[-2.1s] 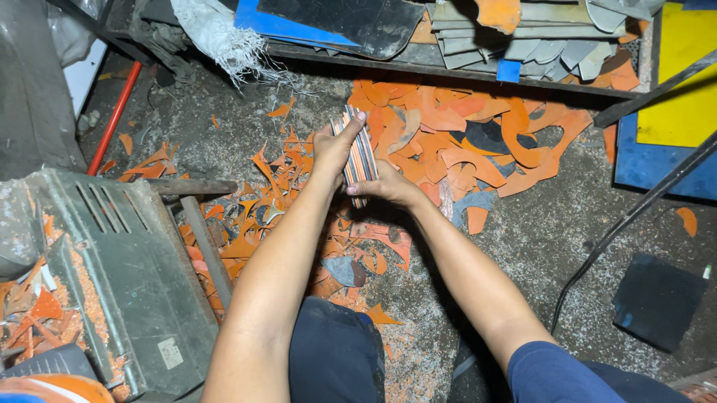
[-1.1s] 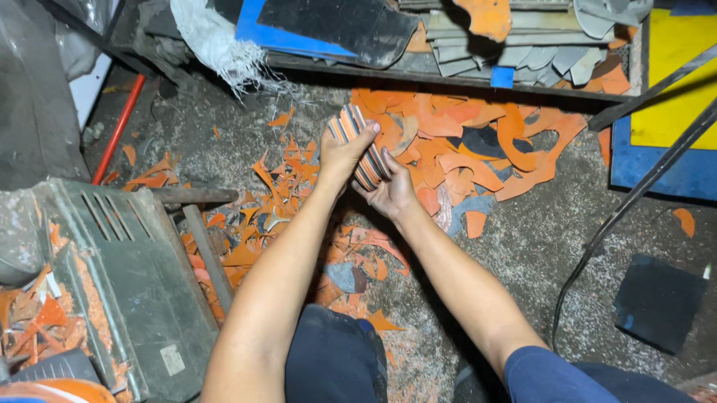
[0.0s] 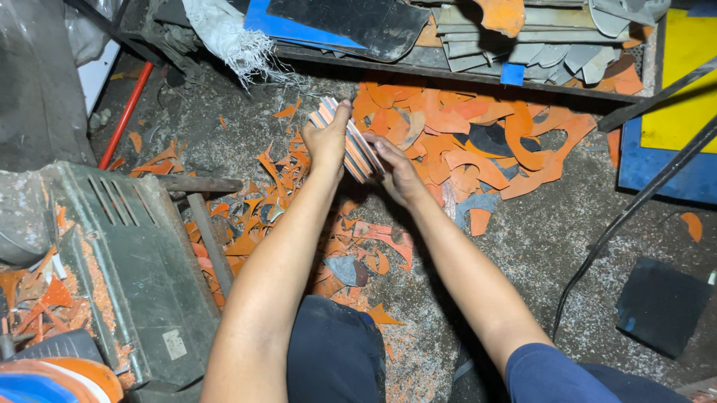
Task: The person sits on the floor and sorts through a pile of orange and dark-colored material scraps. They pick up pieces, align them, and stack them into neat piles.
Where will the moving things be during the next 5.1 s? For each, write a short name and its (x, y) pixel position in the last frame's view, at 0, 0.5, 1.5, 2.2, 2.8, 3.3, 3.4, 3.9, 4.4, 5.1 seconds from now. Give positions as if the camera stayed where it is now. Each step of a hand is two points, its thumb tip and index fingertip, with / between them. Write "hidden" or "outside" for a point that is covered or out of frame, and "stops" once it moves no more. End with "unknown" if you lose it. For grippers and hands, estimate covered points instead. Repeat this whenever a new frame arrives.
gray-topped stack of curved cutouts: (352, 146) (351, 157) (348, 166) (351, 204) (351, 204) (371, 216) stops
left hand: (346, 102)/(346, 108) (350, 117)/(346, 125) (340, 131)/(329, 142) (336, 190)/(324, 171) (332, 195)/(326, 178) (378, 168)/(379, 157) (399, 167)/(400, 156) (412, 159)/(417, 123) (390, 116)/(383, 125) (397, 115)/(396, 120)
right hand: (377, 146)/(362, 138) (348, 189)/(345, 174) (361, 170)/(354, 161) (355, 219)/(367, 212) (369, 206)/(385, 196) (438, 177)/(459, 168) (455, 171)/(473, 162) (472, 159)/(471, 150) (438, 168)/(461, 155) (402, 153)/(400, 147)

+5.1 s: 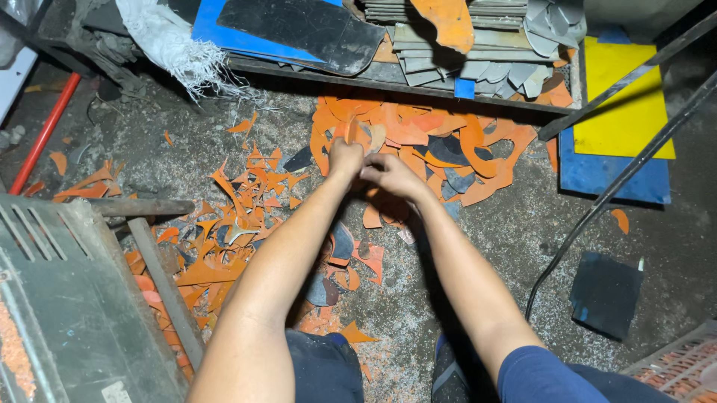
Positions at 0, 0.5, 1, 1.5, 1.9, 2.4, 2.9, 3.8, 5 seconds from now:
thick stack of orange cutouts: (348, 134) (351, 135) (375, 117) (353, 125) (359, 129) (370, 138) (365, 131) stops
left hand: (354, 138)/(353, 143) (348, 129)/(346, 142) (367, 131)/(369, 128) (353, 129)/(353, 128) (357, 140)/(356, 131) (372, 131)/(371, 134) (364, 134)/(361, 129) (362, 128)/(359, 128) (366, 131)/(360, 122)
right hand: (362, 175)/(359, 169) (391, 207)/(390, 192) (374, 124)/(365, 135) (388, 212)/(397, 189) (398, 173)/(396, 166) (392, 147)/(405, 120) (405, 208)/(403, 195) (408, 221)/(420, 209) (427, 203)/(440, 184)

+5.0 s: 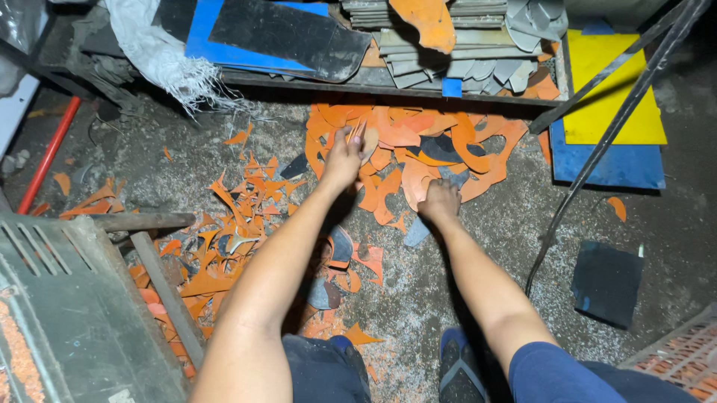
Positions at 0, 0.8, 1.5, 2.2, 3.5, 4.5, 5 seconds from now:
blue-gray curved cutout: (418, 229) (418, 229) (418, 229) hidden hidden (407, 219) hidden
left hand: (358, 139)/(352, 131) (359, 138)/(345, 127) (367, 146)/(345, 123) (366, 149)/(346, 122) (364, 143)/(353, 134) (373, 147)/(358, 130) (374, 152)/(359, 128)
right hand: (423, 207)/(435, 188) (373, 163)/(366, 168) (388, 172)/(384, 176) (373, 157)/(361, 142) (371, 161)/(375, 150) (436, 201)/(430, 195) (379, 159)/(375, 147)

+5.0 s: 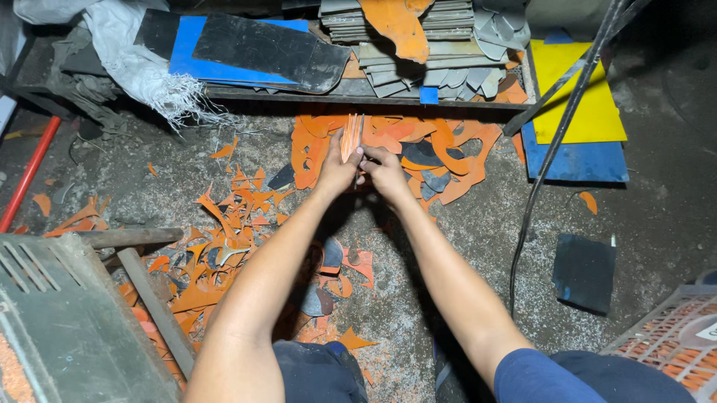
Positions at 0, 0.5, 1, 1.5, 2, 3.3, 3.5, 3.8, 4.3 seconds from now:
thick stack of orange cutouts: (352, 139) (343, 135) (353, 143) (390, 168) (377, 139) (353, 170) (349, 174) (349, 180) (353, 181)
left hand: (359, 155)/(343, 133) (351, 147)/(329, 126) (360, 157)/(345, 131) (392, 189)/(386, 153) (385, 172)/(363, 123) (357, 138)/(349, 142) (355, 140)/(347, 144) (343, 139)/(339, 148) (347, 141)/(335, 141)
right hand: (364, 162)/(359, 150) (416, 218)/(440, 206) (407, 202)/(402, 196) (413, 153)/(407, 159) (382, 148)/(362, 148) (347, 189)/(343, 186) (345, 196)/(338, 194) (346, 195)/(336, 194) (357, 187)/(345, 190)

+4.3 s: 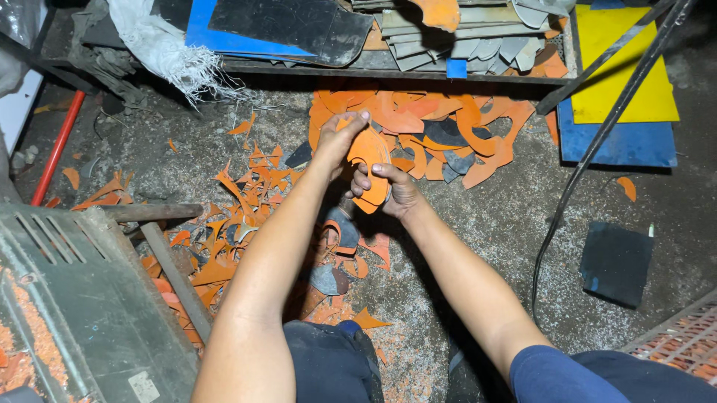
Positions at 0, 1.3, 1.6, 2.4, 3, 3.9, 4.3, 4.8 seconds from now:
thick stack of orange cutouts: (370, 162) (366, 164) (371, 177) (368, 214) (358, 211) (371, 211) stops
thin stack of orange cutouts: hidden hidden hidden hidden hidden (367, 161) (373, 160) (399, 147)
left hand: (365, 120)/(352, 120) (363, 163)/(340, 125) (352, 194)/(358, 165) (334, 195)/(340, 153) (303, 187)/(300, 166) (339, 162)/(328, 145) (345, 170)/(322, 153) (352, 153)/(344, 149)
right hand: (375, 168)/(362, 172) (367, 175)/(366, 166) (374, 190)/(371, 175) (376, 218)/(384, 212) (372, 230)/(381, 208) (388, 176)/(390, 166) (393, 177)/(398, 163) (399, 154)/(394, 148)

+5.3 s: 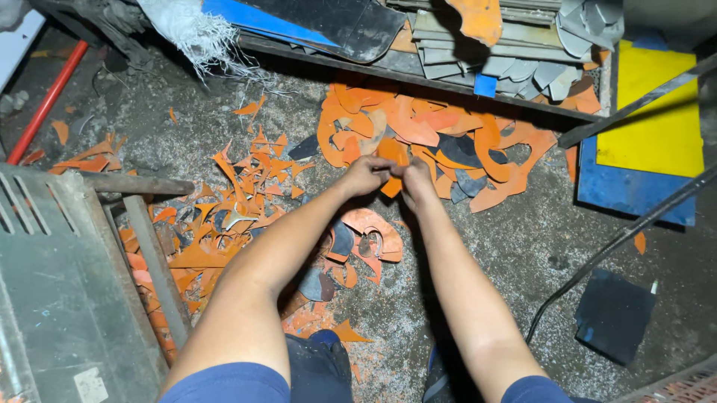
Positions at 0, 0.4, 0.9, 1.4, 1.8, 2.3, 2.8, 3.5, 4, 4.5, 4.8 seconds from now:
thin stack of orange cutouts: (392, 160) (405, 165) (411, 151) (393, 156) (396, 145) (395, 142) (370, 151) (354, 142) (366, 156) (362, 147) (337, 140)
black curved cutout: (304, 149) (304, 149) (304, 149) (304, 149) (302, 148) (324, 156) (348, 166) hidden hidden hidden hidden
beige curved cutout: (376, 127) (376, 127) (376, 127) (376, 127) (376, 127) (376, 127) (376, 127) (376, 127) (376, 127) (373, 149) (372, 160)
left hand: (391, 174)/(395, 163) (357, 196)/(342, 170) (353, 184)/(350, 175) (398, 174)/(384, 181) (320, 167)/(304, 142) (322, 162)/(312, 154) (331, 157)/(334, 151) (364, 143)/(365, 153) (363, 136)/(365, 164) (361, 138)/(371, 158) (348, 137)/(352, 168)
right hand: (399, 169)/(396, 157) (404, 172)/(404, 171) (404, 157)/(406, 156) (396, 163)/(390, 159) (395, 152)/(390, 151) (387, 148)/(386, 152) (368, 166)/(361, 164) (374, 180)/(378, 164) (414, 178)/(426, 181) (365, 177)/(369, 162) (388, 173)/(392, 169)

